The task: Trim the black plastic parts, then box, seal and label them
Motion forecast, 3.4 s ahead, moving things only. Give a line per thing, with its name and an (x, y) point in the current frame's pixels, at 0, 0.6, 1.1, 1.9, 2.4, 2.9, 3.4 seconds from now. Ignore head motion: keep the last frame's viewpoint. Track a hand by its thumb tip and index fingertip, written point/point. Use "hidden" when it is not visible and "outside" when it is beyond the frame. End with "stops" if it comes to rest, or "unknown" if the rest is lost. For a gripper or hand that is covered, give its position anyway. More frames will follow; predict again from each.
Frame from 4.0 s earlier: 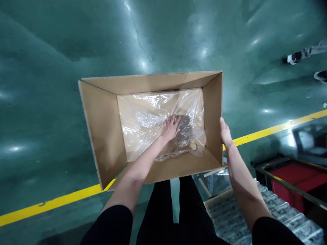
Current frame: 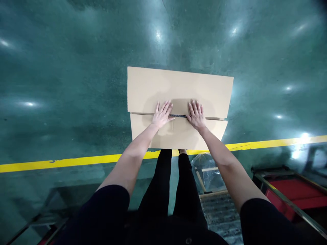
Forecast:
left hand: (174, 117)/(172, 104) (181, 107)/(176, 96) (179, 108)/(175, 99) (178, 110)/(174, 100) (180, 109)/(177, 99) (131, 107)/(125, 106) (128, 107)/(133, 111)
right hand: (186, 115)/(189, 104) (188, 99)/(191, 94) (183, 72)/(185, 75) (182, 70)/(183, 73) (217, 107)/(230, 108) (216, 109)/(228, 108) (221, 109)/(228, 109)

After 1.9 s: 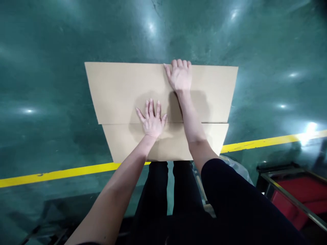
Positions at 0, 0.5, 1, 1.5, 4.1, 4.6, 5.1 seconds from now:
large brown cardboard box: (163, 116) (176, 116) (170, 116) (167, 115) hidden (163, 110) (161, 110)
blue and orange tape dispenser: hidden hidden hidden hidden outside outside (199, 171)
left hand: (166, 115)/(160, 102) (169, 113)/(163, 101) (98, 117)/(95, 116) (95, 117)/(106, 120) unknown
right hand: (163, 61)/(168, 64) (216, 108)/(233, 108) (216, 110)/(231, 107) (221, 110)/(232, 108) outside outside (196, 189)/(206, 169)

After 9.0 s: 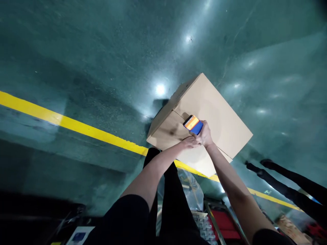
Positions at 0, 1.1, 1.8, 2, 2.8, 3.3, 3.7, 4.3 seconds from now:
blue and orange tape dispenser: (194, 125) (187, 122) (191, 125) (190, 125) (191, 124) (190, 123) (188, 122) (223, 151)
right hand: (191, 131)/(196, 122) (189, 129)/(189, 116) (199, 133)/(192, 119) (198, 133)/(192, 119) (199, 133)/(193, 119) (198, 132)/(193, 117) (195, 130)/(190, 116) (232, 158)/(227, 145)

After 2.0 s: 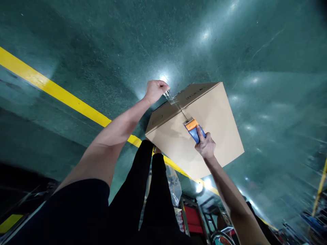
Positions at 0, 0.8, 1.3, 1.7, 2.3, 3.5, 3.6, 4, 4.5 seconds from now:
large brown cardboard box: (197, 129) (197, 129) (197, 129) (199, 130) (199, 130) (194, 124) (193, 125) (200, 132) (209, 136)
blue and orange tape dispenser: (195, 131) (195, 129) (195, 128) (193, 127) (217, 161) (218, 159) (219, 161) (225, 173) (222, 169)
left hand: (168, 87)/(169, 88) (174, 98)/(175, 100) (172, 103)/(175, 99) (187, 98)/(184, 102) (191, 102)/(182, 101) (219, 142)/(217, 131) (219, 141)/(217, 130) (219, 140)/(217, 130) (221, 145)/(219, 135)
right hand: (200, 140)/(198, 125) (201, 140)/(199, 125) (200, 139)/(199, 123) (199, 137)/(198, 121) (223, 170)/(222, 156) (221, 165)/(220, 154) (223, 167)/(222, 156) (229, 178)/(227, 169) (224, 173)/(224, 165)

